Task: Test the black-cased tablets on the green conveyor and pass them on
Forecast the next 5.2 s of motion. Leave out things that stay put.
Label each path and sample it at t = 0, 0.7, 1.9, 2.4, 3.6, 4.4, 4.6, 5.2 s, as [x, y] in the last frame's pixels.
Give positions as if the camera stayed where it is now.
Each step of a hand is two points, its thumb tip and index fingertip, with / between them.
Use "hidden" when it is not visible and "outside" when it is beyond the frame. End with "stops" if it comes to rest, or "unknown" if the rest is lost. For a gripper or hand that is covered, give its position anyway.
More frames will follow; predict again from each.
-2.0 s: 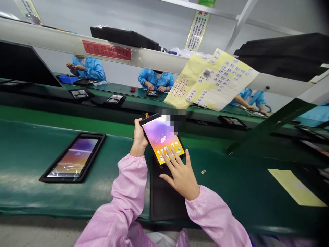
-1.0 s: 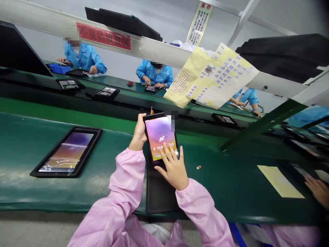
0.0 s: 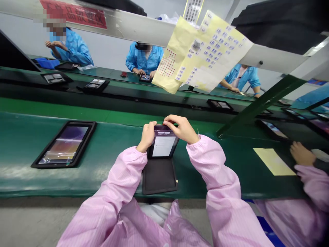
black tablet: [163, 143] [161, 147] [157, 164] [157, 167] [166, 111] stops
black tablet: [66, 144] [66, 144] [66, 144] [66, 144] [116, 158] [164, 172] [164, 169] [163, 169]
black foam tray: [159, 169] [159, 169] [159, 169] [160, 169] [205, 127] stops
black foam tray: [65, 145] [65, 145] [65, 145] [65, 145] [118, 159] [165, 176] [164, 172] [162, 173]
left hand: [154, 121]/[153, 130] [151, 126]/[150, 135] [148, 137]/[149, 138] [147, 146]/[142, 131] [98, 155]/[98, 153] [150, 151]/[151, 150] [153, 147]/[153, 147] [151, 137]/[154, 145]
right hand: [164, 122]/[164, 126] [160, 130]/[161, 131] [178, 164]/[180, 150] [161, 196]/[178, 170] [143, 159]/[149, 148] [173, 165]/[179, 153] [172, 167]/[179, 155] [183, 157]/[182, 152]

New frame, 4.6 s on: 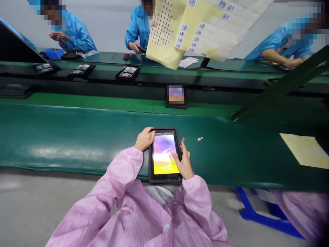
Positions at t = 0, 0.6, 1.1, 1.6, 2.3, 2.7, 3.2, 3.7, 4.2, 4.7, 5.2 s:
black tablet: [165, 154] [164, 154] [163, 141] [168, 148] [163, 150] [161, 151] [159, 150] [160, 149] [160, 137] hidden hidden
small orange test card: [184, 140] [184, 140] [183, 141] [197, 123] [159, 132] [158, 133] [158, 131] [158, 129] [154, 112] hidden hidden
left hand: [154, 132]/[156, 133] [151, 123]/[156, 130] [150, 114]/[153, 115] [172, 137]/[173, 135] [154, 129]/[155, 130] [153, 130]/[154, 130] [153, 129]/[155, 129] [153, 126]/[154, 127] [144, 119]/[160, 122] unknown
right hand: [173, 153]/[182, 141] [186, 143]/[186, 138] [183, 139]/[184, 140] [203, 121]/[205, 118] [163, 136]/[163, 136] [161, 134]/[161, 136] [159, 134]/[161, 139] [158, 133]/[159, 130] [177, 137]/[177, 128] [132, 133]/[143, 119] [127, 143]/[133, 129]

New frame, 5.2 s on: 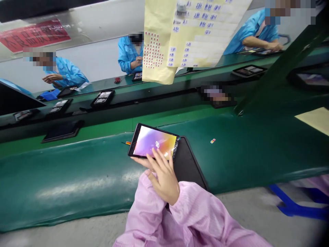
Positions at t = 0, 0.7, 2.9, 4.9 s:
black tablet: hidden [156, 144] [177, 151] [177, 151]
small orange test card: hidden [128, 142] [164, 131] [164, 131]
right hand: [146, 170]/[147, 152] [146, 172]/[155, 151] [203, 148]/[193, 146] [201, 149]/[191, 148]

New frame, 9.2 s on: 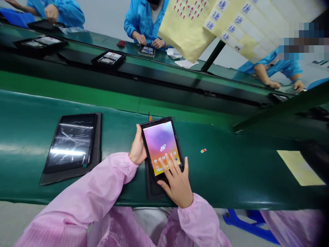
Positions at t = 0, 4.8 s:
right hand: [157, 180]/[160, 159] [119, 173]/[139, 139]

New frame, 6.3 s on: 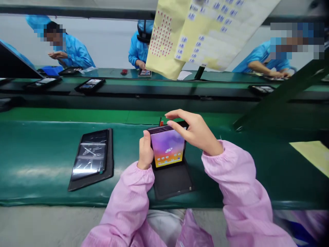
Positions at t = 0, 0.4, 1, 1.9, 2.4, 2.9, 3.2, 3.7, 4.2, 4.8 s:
black tablet: [168, 147] [170, 148] [173, 150] [171, 169] [168, 159] [171, 117] [184, 105] stops
black tablet: [91, 154] [91, 154] [91, 154] [91, 154] [91, 154] [91, 154] [92, 156] [154, 157] [164, 157] [166, 149]
black foam tray: [172, 173] [172, 173] [172, 173] [172, 173] [170, 161] [172, 119] [184, 108] stops
black foam tray: [93, 158] [93, 158] [93, 158] [93, 158] [93, 158] [93, 158] [93, 159] [157, 163] [164, 165] [169, 171]
small orange test card: [161, 123] [168, 128] [174, 130] [196, 172] [189, 173] [170, 158] [160, 151] [174, 134] [174, 153] [185, 155]
left hand: [144, 130]/[159, 131] [151, 135]/[166, 140] [156, 136]/[171, 140] [181, 200]/[154, 162] [178, 189]/[151, 157] [168, 118]/[151, 107] [80, 147]/[73, 147] [141, 156]/[136, 147] [150, 147]/[153, 146] [147, 131]/[157, 129]
right hand: [170, 123]/[165, 118] [171, 129]/[171, 131] [177, 133]/[174, 131] [197, 169]/[196, 171] [189, 169]/[188, 168] unknown

